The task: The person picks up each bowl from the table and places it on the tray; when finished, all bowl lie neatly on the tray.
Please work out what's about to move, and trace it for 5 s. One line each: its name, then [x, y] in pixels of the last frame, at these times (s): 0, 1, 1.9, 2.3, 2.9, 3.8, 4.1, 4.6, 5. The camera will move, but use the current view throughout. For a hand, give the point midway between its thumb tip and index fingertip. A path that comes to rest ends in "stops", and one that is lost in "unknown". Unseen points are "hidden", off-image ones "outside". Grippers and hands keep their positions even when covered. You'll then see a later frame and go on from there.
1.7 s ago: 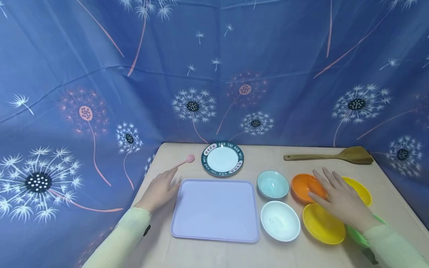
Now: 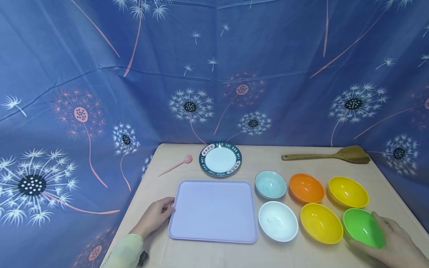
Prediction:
green bowl: [364, 228] [359, 215] [271, 182] [241, 180] [206, 185] [188, 185] [185, 184] stops
right hand: [374, 231] [363, 213] [276, 182] [242, 182] [208, 187] [190, 187] [186, 186] [184, 184] [198, 176]

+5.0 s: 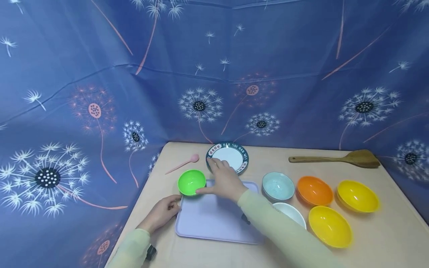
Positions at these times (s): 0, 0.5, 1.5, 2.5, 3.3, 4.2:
yellow bowl: [358, 197] [358, 197] [358, 197] [355, 193] [354, 184] [274, 177]
right hand: [207, 175] [262, 165] [360, 185] [365, 194] [361, 183] [278, 178]

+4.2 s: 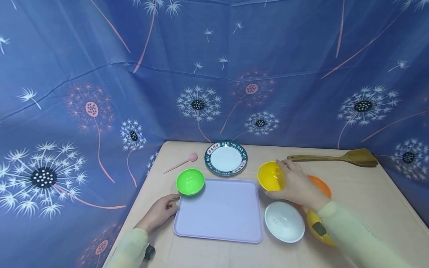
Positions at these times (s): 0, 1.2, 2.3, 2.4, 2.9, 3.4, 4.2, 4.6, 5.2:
yellow bowl: [273, 176] [204, 212] [181, 220] stops
right hand: [277, 177] [205, 213] [181, 223] [180, 223] [191, 218] [229, 219] [328, 219] [335, 228] [331, 230]

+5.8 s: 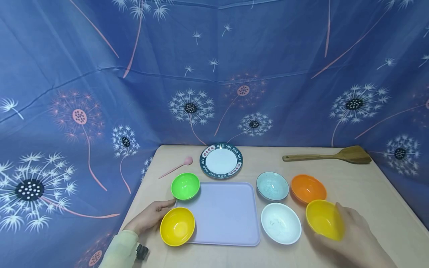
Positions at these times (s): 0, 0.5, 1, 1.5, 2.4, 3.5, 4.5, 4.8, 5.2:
yellow bowl: [326, 220] [298, 199] [253, 189] [223, 190] [213, 187] stops
right hand: [331, 223] [302, 200] [258, 189] [226, 192] [217, 188] [245, 185] [312, 189] stops

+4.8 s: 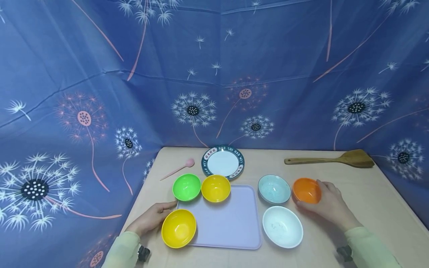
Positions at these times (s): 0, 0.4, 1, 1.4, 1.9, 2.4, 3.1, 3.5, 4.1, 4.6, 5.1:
orange bowl: [309, 191] [310, 191] [297, 188] [266, 194] [232, 213] [217, 225] [213, 229] stops
right hand: [315, 193] [316, 192] [301, 189] [270, 195] [235, 215] [219, 227] [213, 232] [223, 224] [273, 218] [284, 228] [284, 228]

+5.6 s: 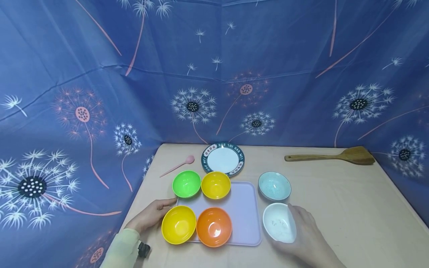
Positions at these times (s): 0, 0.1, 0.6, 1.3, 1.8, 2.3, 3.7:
white bowl: [282, 223] [280, 223] [256, 225] [249, 227] stops
right hand: [284, 225] [281, 225] [256, 225] [251, 230] [251, 230] [276, 193] unknown

